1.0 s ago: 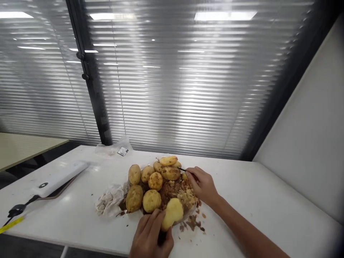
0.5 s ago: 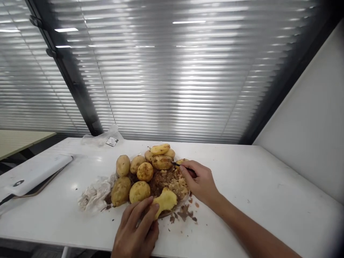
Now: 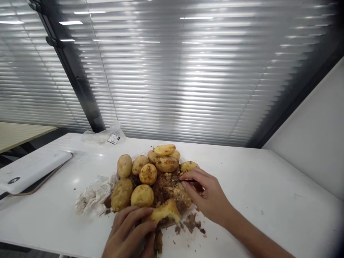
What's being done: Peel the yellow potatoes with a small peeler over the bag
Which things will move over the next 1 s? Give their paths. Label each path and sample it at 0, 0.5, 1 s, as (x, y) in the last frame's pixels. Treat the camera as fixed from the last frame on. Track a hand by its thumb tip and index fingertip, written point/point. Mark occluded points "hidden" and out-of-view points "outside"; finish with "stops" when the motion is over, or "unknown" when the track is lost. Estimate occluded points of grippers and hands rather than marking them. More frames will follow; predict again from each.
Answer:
small dark peeler: (183, 181) (183, 215) (178, 207)
right hand: (186, 183)/(181, 183) (186, 212)/(182, 212) (181, 204)/(177, 207)

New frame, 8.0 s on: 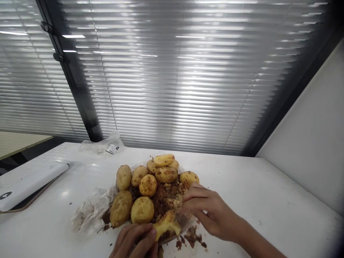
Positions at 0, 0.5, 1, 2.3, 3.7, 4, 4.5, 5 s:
elongated, partly peeled yellow potato: hidden hidden hidden (163, 228) (166, 217) stops
small dark peeler: (180, 212) (178, 214) (180, 205) (189, 218) (181, 206) (184, 214) (183, 212) (188, 218)
right hand: (191, 208)/(179, 218) (190, 203)/(180, 212) (189, 198)/(181, 204) (192, 222)/(191, 234) (188, 209)/(185, 213) (191, 214)/(192, 223) (189, 213)/(189, 221) (192, 217)/(191, 227)

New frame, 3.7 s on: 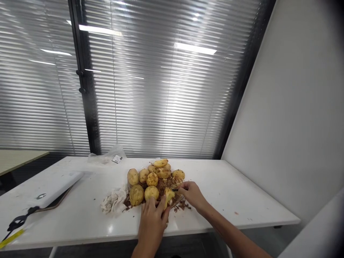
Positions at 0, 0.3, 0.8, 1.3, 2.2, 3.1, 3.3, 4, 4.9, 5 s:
right hand: (181, 190)/(179, 194) (183, 192)/(184, 197) (182, 191)/(182, 197) (184, 193)/(184, 199) (182, 193)/(180, 197) (176, 191)/(174, 194) (176, 193)/(174, 196) (177, 192)/(175, 195) (178, 198)/(176, 200) (177, 198)/(176, 200)

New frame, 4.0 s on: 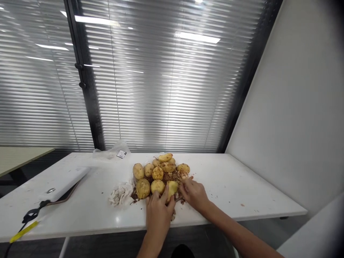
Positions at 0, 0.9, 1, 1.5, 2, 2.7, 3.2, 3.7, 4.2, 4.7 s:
small dark peeler: (182, 182) (181, 187) (181, 186) (181, 186) (181, 191) (179, 186) (177, 187) (178, 186) (182, 182) (182, 186)

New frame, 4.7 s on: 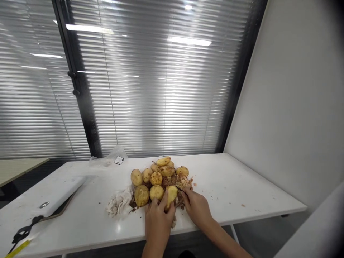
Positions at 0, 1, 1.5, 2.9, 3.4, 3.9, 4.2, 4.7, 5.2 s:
left hand: (169, 204)/(167, 190) (168, 203)/(167, 190) (169, 203)/(167, 189) (169, 203)/(168, 190) (169, 203)/(168, 192) (171, 203)/(170, 196) stops
right hand: (183, 192)/(181, 194) (180, 196)/(176, 197) (182, 196)/(178, 199) (181, 197)/(177, 201) (181, 198)/(177, 201) (182, 200)/(179, 201) (182, 199)/(178, 198) stops

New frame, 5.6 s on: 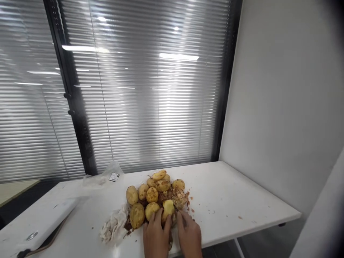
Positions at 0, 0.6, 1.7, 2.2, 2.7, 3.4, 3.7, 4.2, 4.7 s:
small dark peeler: (176, 208) (172, 182) (175, 208) (175, 206) (175, 199) (175, 198) (174, 200) (173, 204) (171, 209)
left hand: (166, 216)/(163, 209) (173, 222)/(167, 211) (172, 222)/(170, 214) (169, 223)/(170, 216) stops
right hand: (181, 211)/(177, 211) (175, 183)/(172, 184) (180, 205)/(182, 211) (180, 204)/(181, 210) (180, 200)/(179, 204) (179, 200)/(179, 204) (179, 202)/(178, 207) (177, 204)/(178, 210) (176, 204)/(179, 211)

